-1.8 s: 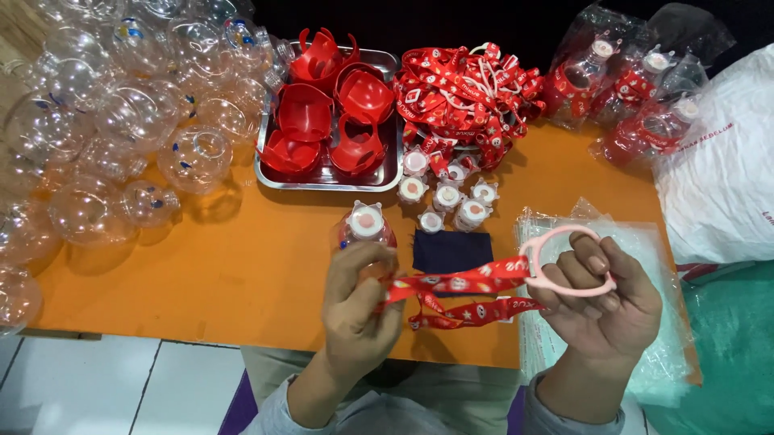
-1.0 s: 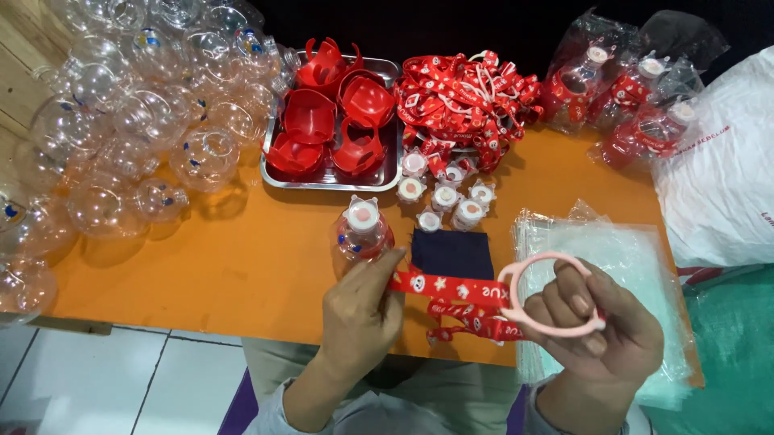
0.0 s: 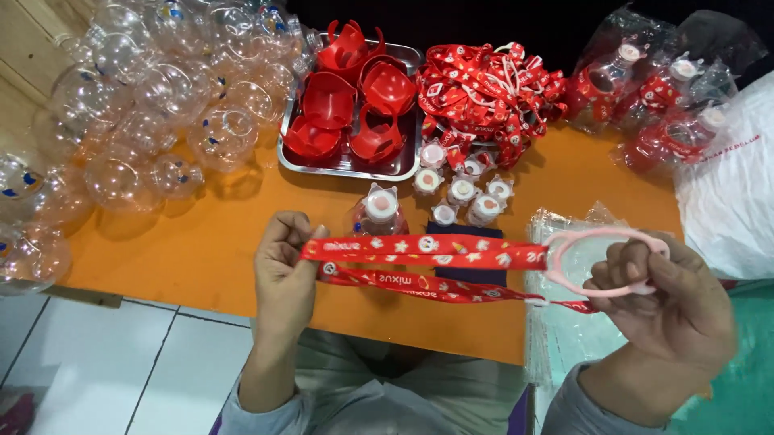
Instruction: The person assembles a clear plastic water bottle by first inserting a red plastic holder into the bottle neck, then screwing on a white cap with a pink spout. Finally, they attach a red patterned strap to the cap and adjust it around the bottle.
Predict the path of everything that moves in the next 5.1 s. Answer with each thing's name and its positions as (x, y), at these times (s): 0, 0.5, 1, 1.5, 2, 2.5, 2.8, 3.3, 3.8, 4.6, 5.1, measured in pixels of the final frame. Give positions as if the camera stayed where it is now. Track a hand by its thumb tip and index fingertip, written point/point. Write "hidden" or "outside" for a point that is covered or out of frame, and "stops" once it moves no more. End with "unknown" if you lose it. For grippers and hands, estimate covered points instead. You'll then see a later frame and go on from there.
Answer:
red patterned strap with pink ring: (484, 254) (443, 239) (441, 226) (452, 278) (422, 267) (393, 241) (402, 230) (401, 256) (400, 292) (374, 282) (365, 285)
left hand: (317, 232)/(309, 238) (263, 284)/(262, 258) (260, 254)/(274, 216) (377, 334)/(376, 245) (318, 225)/(335, 229) (210, 195)/(236, 200) (222, 222)/(251, 188) (271, 227)/(299, 219) (293, 281)/(306, 284) (275, 259)/(284, 258) (266, 258)/(274, 260)
right hand: (653, 255)/(631, 282) (633, 217)/(611, 224) (623, 208)/(582, 194) (488, 256)/(437, 250) (511, 290)/(506, 306) (562, 284)/(535, 279) (597, 263)/(528, 233) (534, 288)/(518, 283) (514, 285)/(509, 294) (449, 318)/(455, 305) (455, 297)/(446, 285)

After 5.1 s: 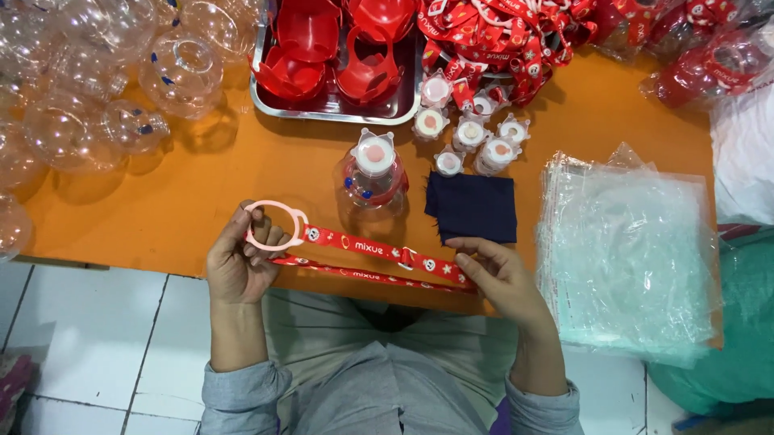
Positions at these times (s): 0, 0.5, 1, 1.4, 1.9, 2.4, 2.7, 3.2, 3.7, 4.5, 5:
red patterned strap with pink ring: (358, 245) (359, 241) (334, 253) (335, 256) (334, 258) (333, 258) (332, 259) (363, 260) (378, 248) (378, 254) (409, 285)
left hand: (245, 218)/(254, 220) (274, 207)/(280, 210) (399, 288)/(401, 248) (391, 269)/(407, 254) (414, 278)/(417, 251) (412, 274)/(417, 250) (411, 277)/(419, 252) (398, 268)/(401, 245) (373, 256)/(374, 235) (362, 280)/(345, 241) (345, 341)/(347, 316)
right hand: (458, 256)/(448, 243) (432, 288)/(435, 267) (449, 253)/(438, 271) (436, 261)/(428, 249) (429, 259)/(426, 251) (414, 271)/(416, 258) (410, 280)/(419, 263) (437, 263)/(448, 272) (449, 259)/(460, 270) (398, 259)/(404, 254) (489, 225)/(469, 215)

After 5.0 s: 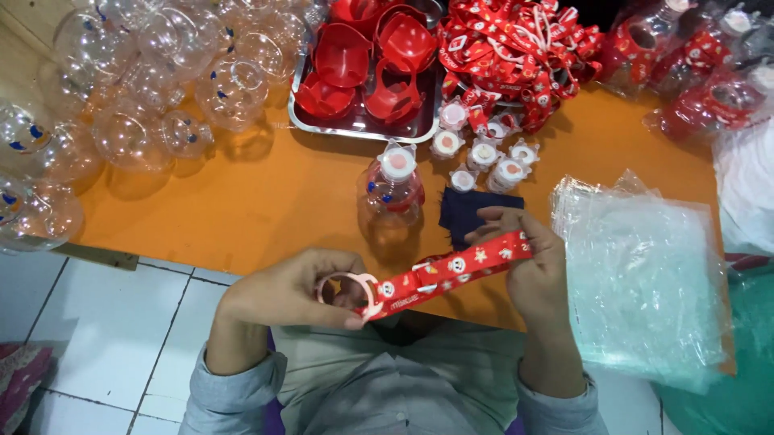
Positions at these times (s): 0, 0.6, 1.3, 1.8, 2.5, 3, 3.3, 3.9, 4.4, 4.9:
red patterned strap with pink ring: (423, 278) (411, 229) (465, 275) (510, 266) (527, 264) (510, 271) (504, 264) (543, 230) (541, 229) (482, 254)
left hand: (363, 324)/(365, 304) (275, 243)/(279, 225) (474, 273)/(507, 239) (503, 290)/(499, 265) (474, 310)/(456, 305) (456, 278)/(467, 293) (404, 274)/(414, 295) (455, 244)/(452, 240) (385, 281)/(388, 249) (374, 298)/(383, 252)
right hand: (498, 227)/(480, 219) (524, 250)/(524, 236) (515, 246)/(505, 260) (591, 218)/(569, 239) (631, 205)/(617, 231) (582, 213)/(570, 248) (590, 209)/(588, 245) (701, 188)/(684, 237) (726, 169)/(701, 219) (590, 221)/(568, 220)

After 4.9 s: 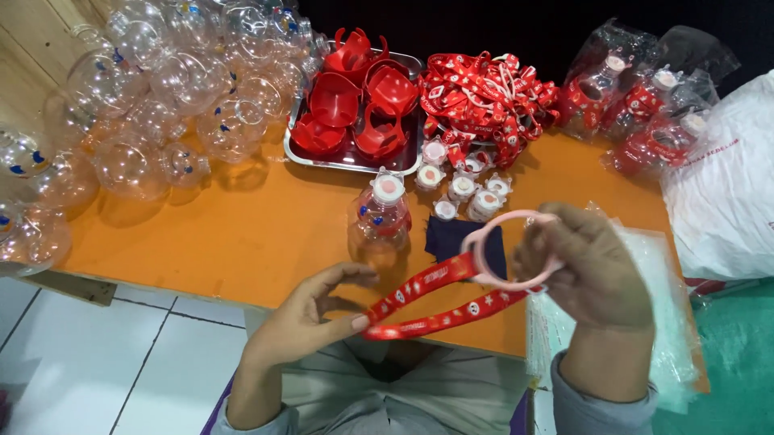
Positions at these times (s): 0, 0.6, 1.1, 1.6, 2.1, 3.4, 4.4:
red patterned strap with pink ring: (462, 268) (428, 270) (400, 254) (399, 242) (389, 235) (389, 229) (382, 257)
clear bottle with red holder and white cap: (382, 211) (382, 211) (382, 211) (382, 211) (382, 211) (386, 214) (382, 248)
left hand: (363, 316)/(371, 274) (389, 235)/(393, 259) (375, 207)/(374, 241) (387, 205)/(382, 225) (374, 196)/(374, 204) (367, 179)/(380, 191) (358, 233)/(367, 225)
right hand: (550, 234)/(533, 234) (473, 222)/(441, 243) (461, 220)/(429, 240) (424, 223)/(417, 232) (410, 198)/(411, 212) (410, 185)/(401, 202) (411, 232)/(412, 245)

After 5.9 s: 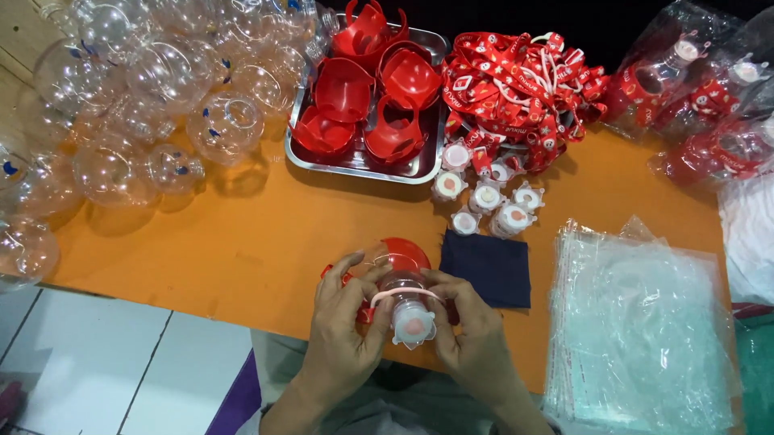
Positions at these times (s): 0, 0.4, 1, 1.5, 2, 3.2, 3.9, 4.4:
red patterned strap with pink ring: (385, 296) (380, 292) (369, 290) (376, 282) (371, 274) (380, 301) (380, 310) (382, 316)
clear bottle with red holder and white cap: (402, 288) (396, 292) (388, 293) (382, 293) (380, 286) (378, 263) (367, 278) (370, 287)
left hand: (391, 301)/(386, 293) (372, 297)/(378, 279) (349, 290)/(350, 296) (358, 277)/(356, 278) (352, 267)/(343, 274) (356, 250)/(352, 262) (335, 255)/(335, 262) (341, 264)/(343, 288)
right hand: (430, 303)/(430, 294) (430, 292)/(428, 299) (420, 292)/(420, 306) (410, 300)/(408, 315) (410, 291)/(409, 318) (412, 257)/(414, 273) (401, 252)/(404, 271) (401, 259)/(385, 279)

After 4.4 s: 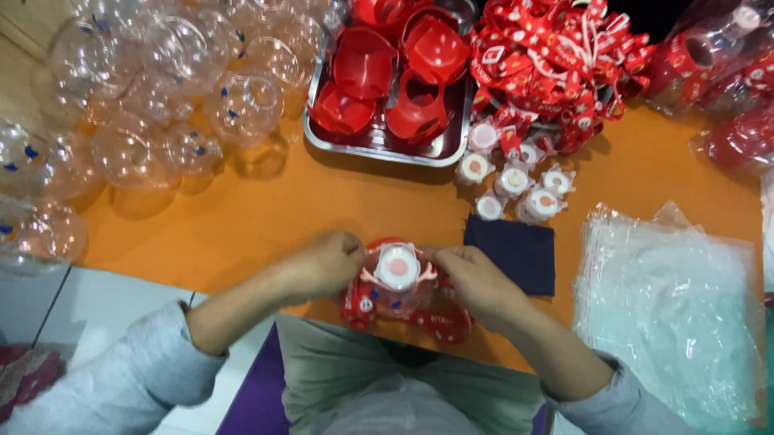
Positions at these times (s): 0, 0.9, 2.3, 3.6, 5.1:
red patterned strap with pink ring: (405, 307) (403, 303) (397, 282) (403, 278) (406, 270)
clear bottle with red holder and white cap: (393, 278) (404, 273) (413, 245) (420, 240) (428, 234)
left hand: (363, 253)/(364, 276) (367, 245)/(372, 262) (401, 229)/(398, 248) (414, 270)/(434, 195) (422, 254)/(446, 214)
right hand: (426, 252)/(408, 271) (425, 290)/(432, 294) (445, 219)/(433, 237) (447, 212)/(445, 231) (457, 269)/(447, 203)

